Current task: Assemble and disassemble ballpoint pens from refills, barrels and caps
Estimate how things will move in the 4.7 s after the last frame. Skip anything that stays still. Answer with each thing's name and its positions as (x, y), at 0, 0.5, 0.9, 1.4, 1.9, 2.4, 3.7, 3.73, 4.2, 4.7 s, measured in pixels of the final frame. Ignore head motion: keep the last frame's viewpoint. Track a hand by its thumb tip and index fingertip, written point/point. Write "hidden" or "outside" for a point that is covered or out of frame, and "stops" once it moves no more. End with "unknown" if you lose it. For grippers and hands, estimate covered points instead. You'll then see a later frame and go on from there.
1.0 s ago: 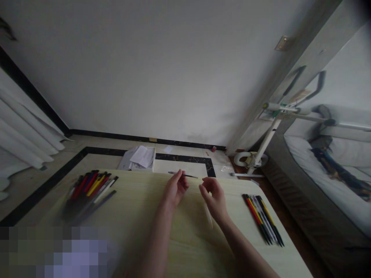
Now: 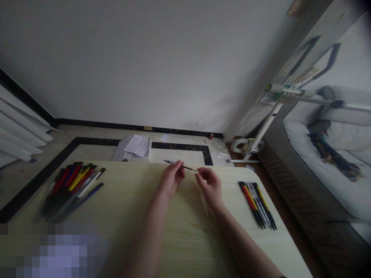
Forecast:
small metal pen spring: (196, 171) (196, 171) (196, 172) (197, 172) (199, 172) (200, 172) (200, 188) (200, 188) (202, 193) hidden
right hand: (198, 175)/(199, 171) (198, 175)/(199, 172) (199, 175)/(199, 174) (199, 175)/(200, 174) (200, 175)/(201, 174) (203, 174)/(204, 174) (203, 191)/(204, 191) (203, 192)/(204, 192) (206, 197)/(204, 196) (203, 201)/(201, 199)

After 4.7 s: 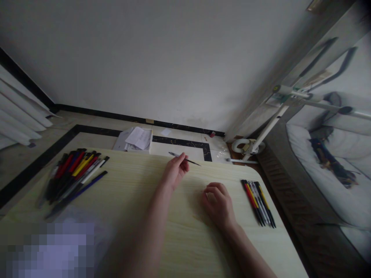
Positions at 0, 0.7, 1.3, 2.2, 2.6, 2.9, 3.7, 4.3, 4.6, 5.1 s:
right hand: (207, 195)/(205, 193) (206, 196)/(203, 194) (205, 199)/(204, 198) (207, 204)/(202, 202) (207, 203)/(203, 201) (206, 201)/(204, 201) (206, 200)/(204, 199) (207, 199)/(205, 198) (210, 200)/(205, 199) (221, 196)/(213, 193)

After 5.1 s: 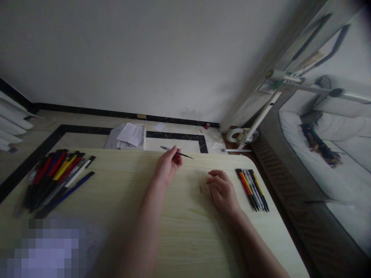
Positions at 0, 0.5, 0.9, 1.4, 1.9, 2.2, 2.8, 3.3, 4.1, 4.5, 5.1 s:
left hand: (177, 148)/(178, 150) (177, 148)/(178, 150) (177, 148)/(178, 150) (177, 148)/(178, 150) (177, 148)/(178, 150) (178, 148)/(178, 150) (176, 148)/(177, 150) (171, 147)/(175, 150) (169, 147)/(173, 148) (175, 150)/(177, 150) (171, 151)/(174, 152)
right hand: (215, 187)/(207, 185) (215, 190)/(206, 182) (214, 191)/(205, 184) (212, 191)/(205, 186) (210, 192)/(203, 187) (209, 192)/(203, 188) (207, 190)/(204, 186) (198, 170)/(199, 167) (183, 158)/(186, 153) (188, 156)/(189, 153) (193, 157)/(196, 154)

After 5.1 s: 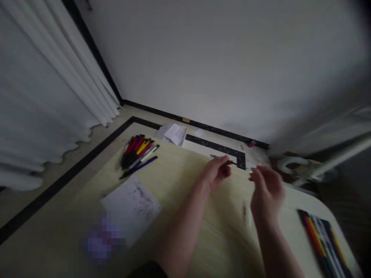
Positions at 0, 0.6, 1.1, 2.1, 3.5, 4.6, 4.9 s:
grey translucent pen barrel with clicker: (216, 158) (214, 160) (212, 159) (207, 153) (224, 156) stops
black ink refill: (233, 163) (232, 164) (230, 163) (222, 153) (244, 164) (261, 165) (270, 168)
left hand: (228, 158)/(229, 160) (224, 158)/(227, 160) (223, 156)/(225, 161) (216, 151)/(217, 152) (235, 159)/(233, 159) stops
right hand: (256, 172)/(257, 169) (119, 263)/(109, 263) (121, 255)/(116, 256) (233, 180)/(232, 181) (252, 170)/(252, 169) (282, 170)/(282, 169) (285, 170)/(287, 170)

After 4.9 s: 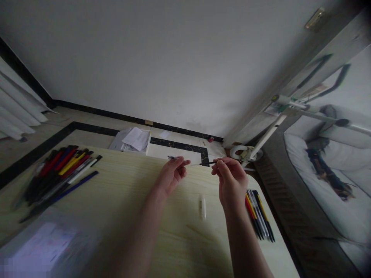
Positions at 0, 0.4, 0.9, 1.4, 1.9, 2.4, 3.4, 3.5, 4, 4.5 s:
grey translucent pen barrel with clicker: (175, 159) (177, 158) (183, 160) (184, 162) (187, 165) (193, 171) (193, 170) (192, 170) (189, 167) (187, 166)
black ink refill: (210, 163) (211, 163) (212, 163) (213, 164) (213, 165) (214, 168) (211, 168) (211, 167) (210, 179) (209, 191)
left hand: (183, 160)/(183, 161) (185, 160)/(185, 161) (193, 166)/(192, 164) (194, 169)/(194, 166) (198, 175)/(196, 173) (202, 183)/(199, 181) (202, 184)/(199, 181) (202, 183)/(198, 180) (197, 178)/(195, 175) (196, 175)/(194, 173)
right hand: (220, 163)/(222, 162) (223, 162)/(224, 162) (227, 160)/(227, 161) (227, 159)/(227, 161) (227, 160)/(227, 161) (225, 160)/(223, 158) (218, 162)/(216, 161) (219, 162)/(218, 161) (210, 169)/(211, 166) (206, 180)/(206, 178)

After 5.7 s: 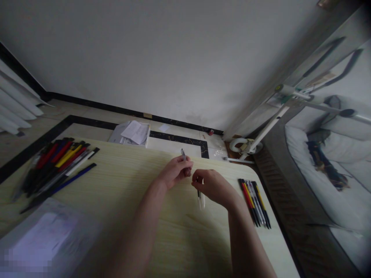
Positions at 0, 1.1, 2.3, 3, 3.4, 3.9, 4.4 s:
left hand: (194, 164)/(190, 165) (191, 158)/(188, 164) (187, 154)/(185, 162) (187, 155)/(189, 159) (187, 155)/(189, 159) (187, 154)/(190, 159) (189, 156)/(192, 157)
right hand: (197, 183)/(195, 184) (194, 186)/(193, 186) (199, 179)/(198, 180) (211, 186)/(211, 187) (211, 188)/(208, 186) (207, 187)/(207, 187) (206, 176)/(206, 177)

